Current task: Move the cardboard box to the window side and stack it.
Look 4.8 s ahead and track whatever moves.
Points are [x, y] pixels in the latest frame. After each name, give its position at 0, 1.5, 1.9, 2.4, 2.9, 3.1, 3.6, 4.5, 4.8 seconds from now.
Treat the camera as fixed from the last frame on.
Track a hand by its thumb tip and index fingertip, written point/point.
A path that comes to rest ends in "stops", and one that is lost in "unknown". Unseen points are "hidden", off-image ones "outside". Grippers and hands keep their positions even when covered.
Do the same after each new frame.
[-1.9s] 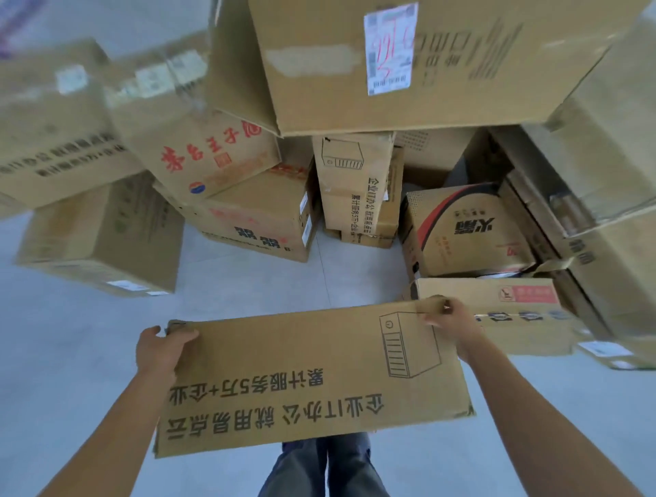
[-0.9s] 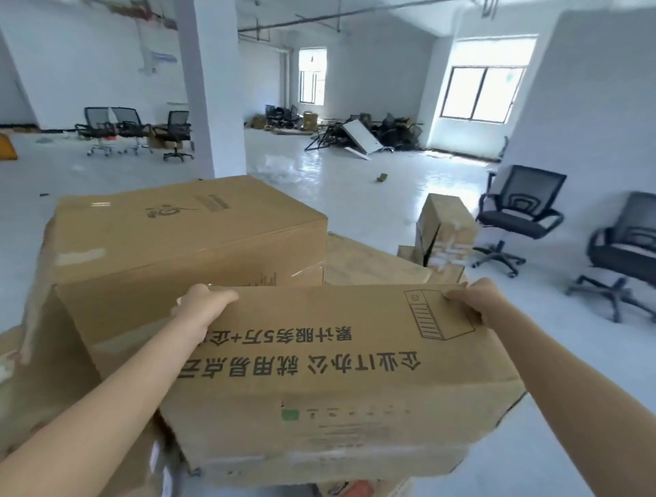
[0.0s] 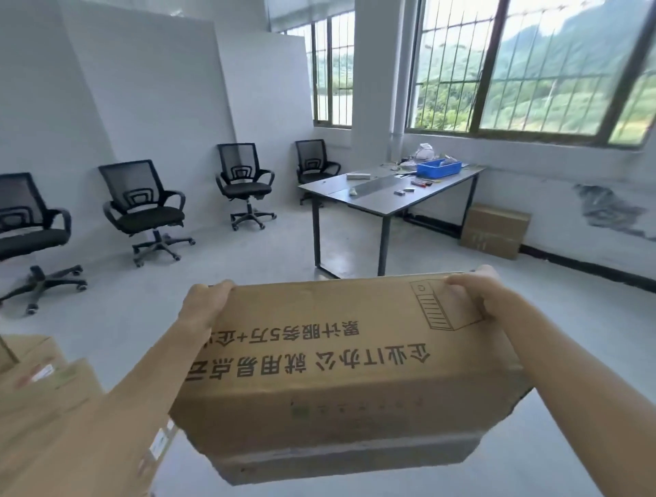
brown cardboard box with computer tower drawing: [348, 364] [490, 274] [516, 249] [516, 234] [521, 214] [525, 210] [520, 203] [504, 200] [506, 202]
left hand: [232, 284]/[231, 299] [447, 220]/[442, 225] [474, 207]/[472, 210] [475, 201]/[473, 204] [480, 189]/[483, 189] [486, 186]/[482, 187] [483, 185]/[477, 184] [476, 185]/[471, 187] [480, 188]/[473, 189]
right hand: [442, 277]/[458, 278] [575, 272]/[592, 278] [590, 249]/[598, 251] [576, 226]/[587, 230] [574, 209]/[590, 209] [571, 201]/[584, 202] [558, 194]/[567, 194] [537, 194]/[545, 198] [538, 199]/[544, 203]

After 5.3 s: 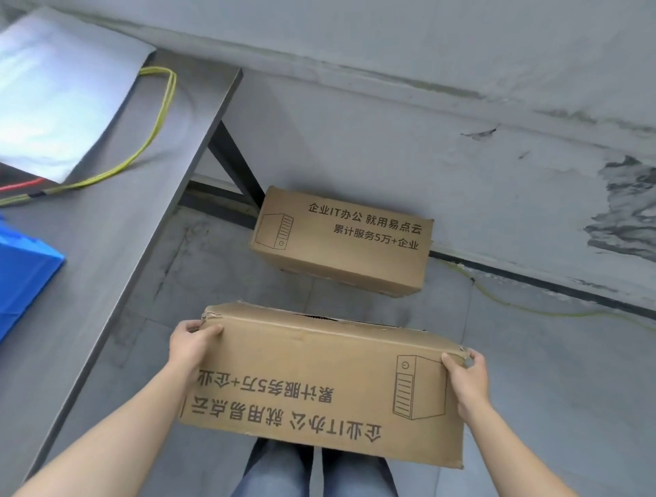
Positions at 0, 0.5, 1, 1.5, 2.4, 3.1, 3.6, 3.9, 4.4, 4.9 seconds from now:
brown cardboard box with computer tower drawing: [328, 384] [322, 330] [323, 312] [334, 308] [334, 308] hidden hidden hidden hidden hidden
left hand: [220, 325]/[204, 323] [244, 281]/[232, 283] [256, 267]/[241, 262] [263, 329]/[267, 330] outside outside unknown
right hand: [444, 354]/[465, 350] [408, 311]/[426, 309] [397, 304]/[420, 297] [363, 393]/[387, 382] outside outside unknown

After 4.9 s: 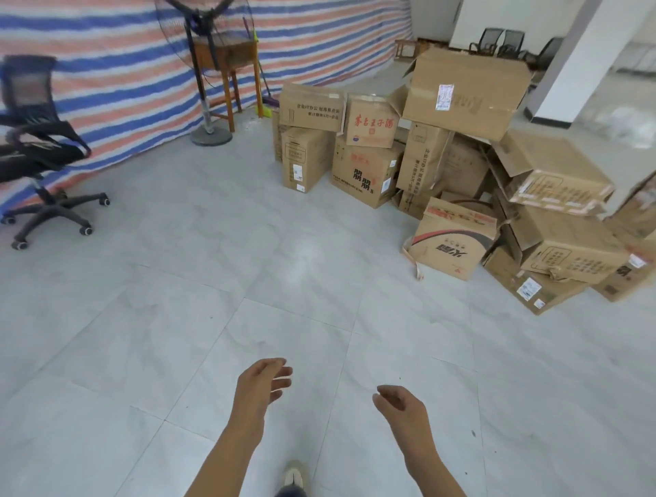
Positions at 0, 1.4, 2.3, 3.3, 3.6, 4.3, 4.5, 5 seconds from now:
left hand: [281, 365]/[289, 367] [259, 184]/[263, 185] [265, 131]/[267, 133] [273, 91]/[274, 93] [277, 96]/[278, 97] [289, 83]/[290, 85] [287, 88]/[287, 91] [286, 95]/[279, 97]
right hand: [371, 398]/[373, 391] [311, 188]/[312, 188] [299, 133]/[300, 134] [299, 100]/[300, 101] [303, 104]/[304, 105] [330, 94]/[335, 97] [333, 99]/[339, 102] [335, 104]/[343, 108]

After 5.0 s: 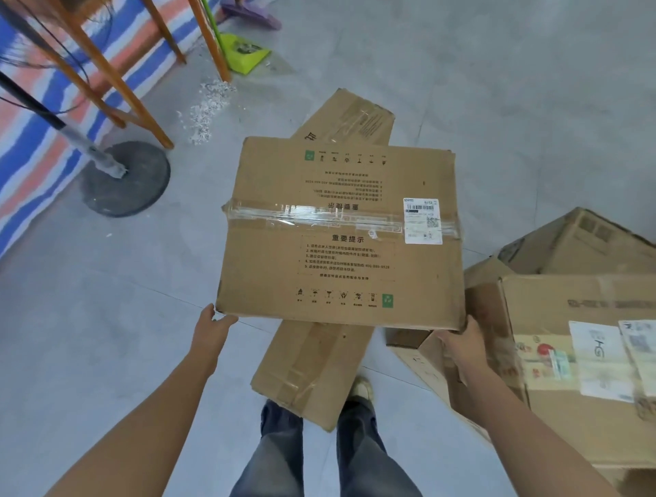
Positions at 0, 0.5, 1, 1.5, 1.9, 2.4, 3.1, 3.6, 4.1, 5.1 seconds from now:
brown cardboard box with computer tower drawing: [343, 234] [338, 230] [353, 167] [266, 72] [87, 119] outside outside hidden hidden hidden
left hand: [235, 313]/[215, 301] [222, 277]/[209, 268] outside outside unknown
right hand: [433, 327]/[462, 317] [443, 313]/[468, 296] [599, 17]/outside outside outside outside unknown

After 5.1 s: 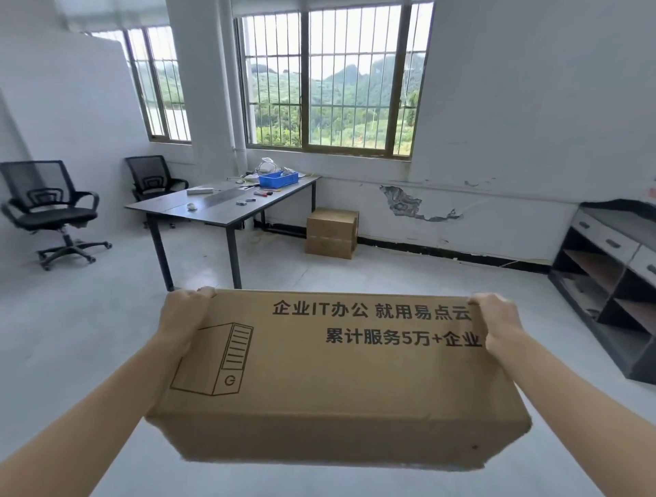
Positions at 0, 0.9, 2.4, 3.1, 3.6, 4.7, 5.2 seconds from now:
brown cardboard box with computer tower drawing: [338, 374] [355, 262] [343, 205] [350, 190] [345, 186] [347, 176] [349, 174]
left hand: [210, 288]/[213, 298] [297, 225]/[295, 229] [308, 191]/[309, 194] [320, 175]/[321, 177] [318, 172]/[318, 174] [324, 166]/[327, 166] [329, 166]/[330, 166]
right hand: [469, 298]/[469, 300] [431, 247]/[431, 244] [379, 198]/[378, 199] [379, 186]/[378, 186] [372, 179]/[371, 179] stops

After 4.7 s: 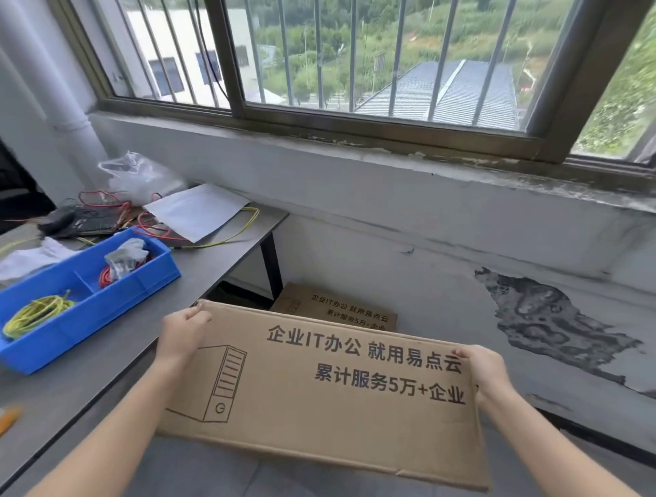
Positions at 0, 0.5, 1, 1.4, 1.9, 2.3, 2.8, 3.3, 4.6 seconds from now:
brown cardboard box with computer tower drawing: [328, 389] [353, 319] [330, 264] [330, 243] [334, 240] [334, 239] [331, 237] [320, 238] hidden
left hand: [207, 311]/[218, 316] [267, 252]/[274, 249] [276, 217]/[278, 212] [279, 211]/[284, 209] [291, 233]/[284, 225] [283, 228]/[278, 219] [284, 229]/[278, 223] [310, 273]/[315, 268] outside
right hand: [453, 351]/[450, 352] [465, 310]/[459, 306] [429, 278]/[422, 272] [420, 248]/[412, 240] [399, 259]/[424, 255] [389, 264]/[419, 266] [395, 263]/[427, 272] [383, 324]/[392, 324] outside

